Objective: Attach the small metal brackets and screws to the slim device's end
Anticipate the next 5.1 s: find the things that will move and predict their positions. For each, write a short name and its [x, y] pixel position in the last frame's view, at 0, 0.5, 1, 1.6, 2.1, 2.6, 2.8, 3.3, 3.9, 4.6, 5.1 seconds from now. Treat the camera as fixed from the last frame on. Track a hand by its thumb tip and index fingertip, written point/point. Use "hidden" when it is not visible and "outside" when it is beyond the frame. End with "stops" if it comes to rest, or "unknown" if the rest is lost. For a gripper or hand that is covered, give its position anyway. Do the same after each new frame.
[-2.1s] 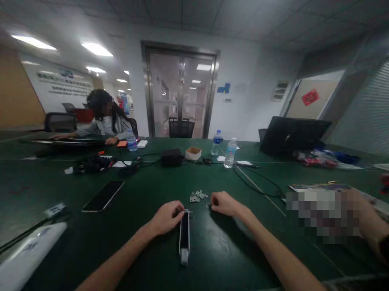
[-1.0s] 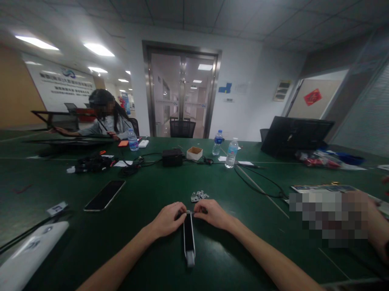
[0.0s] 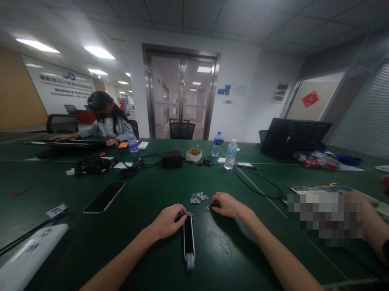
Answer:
right hand: [214, 207]/[212, 206] [207, 208]/[206, 208] [199, 217]/[197, 215] [196, 219]/[196, 216] stops

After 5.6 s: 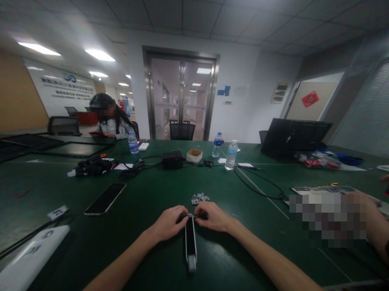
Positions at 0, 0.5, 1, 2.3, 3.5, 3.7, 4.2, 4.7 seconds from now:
right hand: [198, 220]/[196, 217] [213, 199]/[210, 195] [209, 199]/[208, 198] [200, 215]/[196, 216] [196, 220]/[197, 217] [196, 219]/[197, 217] [197, 220]/[198, 217] [199, 220]/[198, 218]

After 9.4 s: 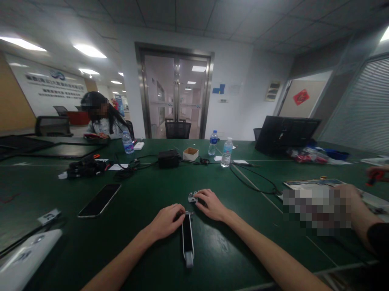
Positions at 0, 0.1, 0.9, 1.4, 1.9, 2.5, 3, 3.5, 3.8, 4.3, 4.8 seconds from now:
small metal bracket: hidden hidden hidden [199, 198] [209, 193] [211, 190] stops
right hand: [197, 204]/[193, 198] [196, 206]/[191, 199] [193, 207]/[190, 199] [196, 201]/[192, 196] [206, 194]/[204, 190] [205, 206]/[204, 204] [207, 203]/[205, 204] stops

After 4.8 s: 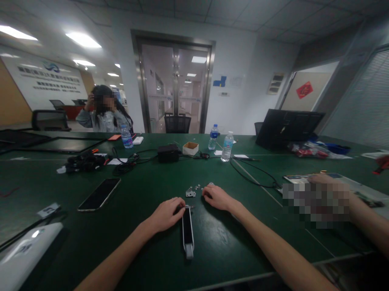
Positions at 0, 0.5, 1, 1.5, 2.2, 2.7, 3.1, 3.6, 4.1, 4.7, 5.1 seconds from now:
left hand: [184, 209]/[186, 209] [184, 210]/[185, 208] [184, 207]/[184, 205] [183, 206]/[184, 204] [185, 207]/[187, 206] [176, 209]/[176, 207] [176, 210]/[177, 208] [177, 210]/[178, 210] [178, 211]/[180, 209] [183, 209]/[183, 205] [184, 208]/[185, 205]
right hand: [206, 197]/[204, 197] [204, 193]/[200, 193] [203, 191]/[202, 192] [200, 192]/[198, 192] [187, 205]/[189, 205] [199, 195]/[199, 197] [208, 191]/[205, 189] [206, 192]/[205, 193] [206, 192]/[206, 193] [188, 204]/[187, 208] [187, 204]/[186, 208]

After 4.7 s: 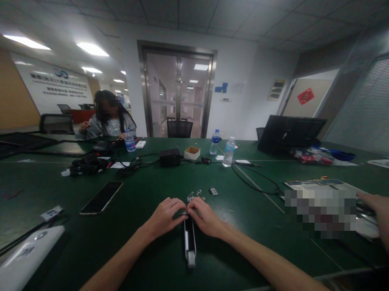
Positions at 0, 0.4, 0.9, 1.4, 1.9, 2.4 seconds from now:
left hand: [184, 214]/[185, 211] [185, 213]/[187, 211] [175, 215]/[177, 213] [177, 217]/[179, 216] [178, 216]/[180, 214] [179, 216]/[182, 214]
right hand: [189, 209]/[188, 214] [189, 209]/[188, 213] [202, 197]/[200, 192] [203, 198]/[204, 199] stops

